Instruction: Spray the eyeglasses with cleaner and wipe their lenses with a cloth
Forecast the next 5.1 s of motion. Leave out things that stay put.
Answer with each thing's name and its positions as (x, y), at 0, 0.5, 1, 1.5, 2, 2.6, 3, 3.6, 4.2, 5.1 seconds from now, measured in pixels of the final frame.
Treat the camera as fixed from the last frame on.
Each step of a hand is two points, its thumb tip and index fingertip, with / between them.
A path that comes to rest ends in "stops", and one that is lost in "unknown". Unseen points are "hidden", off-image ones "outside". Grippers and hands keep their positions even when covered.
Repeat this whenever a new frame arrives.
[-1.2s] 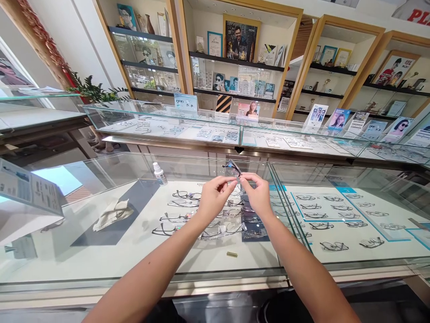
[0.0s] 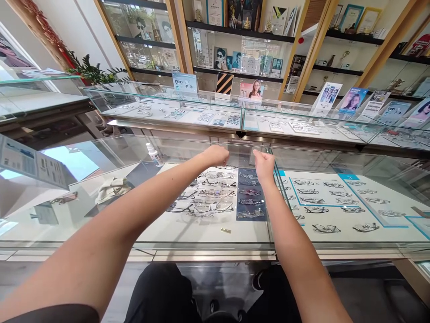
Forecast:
thin black-framed eyeglasses: (155, 208) (155, 208) (155, 208) (170, 214) (185, 162) (221, 156) (221, 154) (208, 149) (211, 146) (217, 154)
left hand: (222, 164)/(223, 165) (222, 169)/(222, 169) (187, 178)/(186, 176) (168, 207)/(172, 210) (195, 160)/(192, 165) (225, 160)/(224, 164) (223, 158)/(222, 161) (208, 147)/(207, 152) (215, 154)/(217, 154) (223, 160)/(223, 162)
right hand: (253, 149)/(263, 164) (250, 150)/(261, 165) (251, 151)/(261, 166) (248, 154)/(260, 168) (240, 154)/(250, 170) (227, 162)/(230, 165) (230, 161)/(232, 163) (236, 160)/(237, 162) (221, 171)/(223, 152) (221, 169)/(220, 156)

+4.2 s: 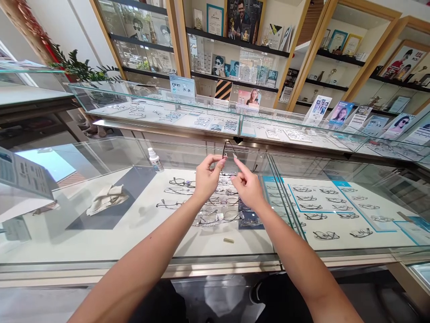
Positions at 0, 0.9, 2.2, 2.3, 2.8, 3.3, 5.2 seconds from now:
thin black-framed eyeglasses: (227, 154) (233, 162) (249, 160) (251, 159) (248, 161) (232, 168) (248, 160)
small white spray bottle: (155, 160) (155, 160) (151, 154) (151, 154) (201, 161) (221, 169) (159, 159)
left hand: (226, 161)/(226, 161) (234, 167)/(233, 169) unknown
right hand: (232, 178)/(232, 159) (231, 176)/(230, 163) (247, 165)/(243, 166) (248, 164)/(243, 165) (246, 164)/(242, 167) (231, 173)/(229, 181) (250, 164)/(247, 167)

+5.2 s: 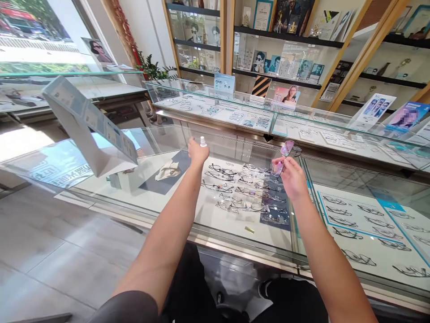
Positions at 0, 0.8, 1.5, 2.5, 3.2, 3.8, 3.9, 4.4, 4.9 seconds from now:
thin black-framed eyeglasses: (283, 157) (280, 161) (280, 161) (290, 155) (288, 160) (280, 167) (280, 167) (279, 167) (276, 169)
cream cleaning cloth: (168, 170) (204, 164) (241, 156) (267, 168) (268, 174) (259, 190) (259, 192) stops
right hand: (284, 161)/(280, 163) (281, 163)/(278, 165) (283, 161)/(279, 164) (292, 157)/(286, 160) (292, 162)/(286, 167) (289, 175)/(282, 182) (289, 176)/(282, 183) (287, 178)/(281, 185) (285, 179)/(279, 185)

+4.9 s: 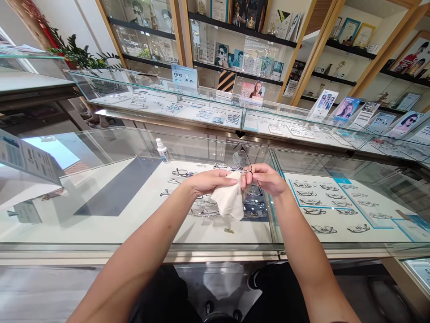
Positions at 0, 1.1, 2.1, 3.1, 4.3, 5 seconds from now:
thin black-framed eyeglasses: (244, 167) (246, 159) (233, 160) (231, 164) stops
cream cleaning cloth: (229, 196) (225, 159) (227, 159) (226, 162) (228, 164) (227, 167)
left hand: (239, 182)/(239, 187) (227, 155)/(223, 151) (233, 159)/(227, 167) (234, 159)/(231, 163) (229, 161)/(232, 162) (229, 154)/(228, 167)
right hand: (253, 176)/(248, 184) (249, 159)/(246, 164) (235, 168)/(232, 174) (232, 170)/(230, 178) (238, 169)/(234, 174) (235, 171)/(234, 178)

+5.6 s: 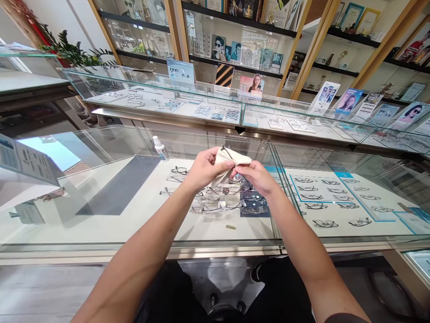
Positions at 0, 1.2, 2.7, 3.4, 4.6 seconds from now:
thin black-framed eyeglasses: (231, 161) (235, 162) (239, 153) (242, 151) (243, 153)
cream cleaning cloth: (228, 162) (225, 160) (235, 173) stops
left hand: (237, 164)/(232, 162) (220, 143)/(225, 155) (247, 172)/(240, 173) (242, 162)/(240, 168) (238, 158)/(238, 167)
right hand: (234, 169)/(232, 175) (239, 162)/(235, 168) (242, 157)/(236, 158) (240, 156)/(233, 158) (240, 157)/(239, 161)

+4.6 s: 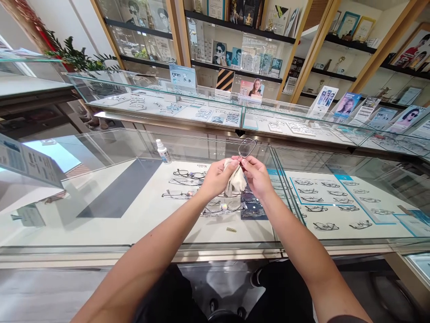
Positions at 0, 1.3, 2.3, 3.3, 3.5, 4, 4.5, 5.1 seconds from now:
thin black-framed eyeglasses: (245, 155) (246, 153) (247, 153) (256, 154) (267, 149) (269, 146) (251, 152) (252, 121)
cream cleaning cloth: (235, 178) (239, 176) (241, 178) (246, 168) (250, 180) (160, 169) (131, 175) (60, 190)
left hand: (240, 161)/(240, 169) (241, 162)/(244, 171) (242, 161)/(240, 175) (254, 173)/(263, 168) (255, 176)/(261, 171) (163, 140)/(170, 148) unknown
right hand: (242, 160)/(241, 163) (246, 157)/(245, 161) (245, 159)/(245, 162) (252, 157)/(252, 162) (265, 151)/(264, 157) (271, 145)/(269, 151) (256, 154)/(257, 160) (266, 132)/(271, 142)

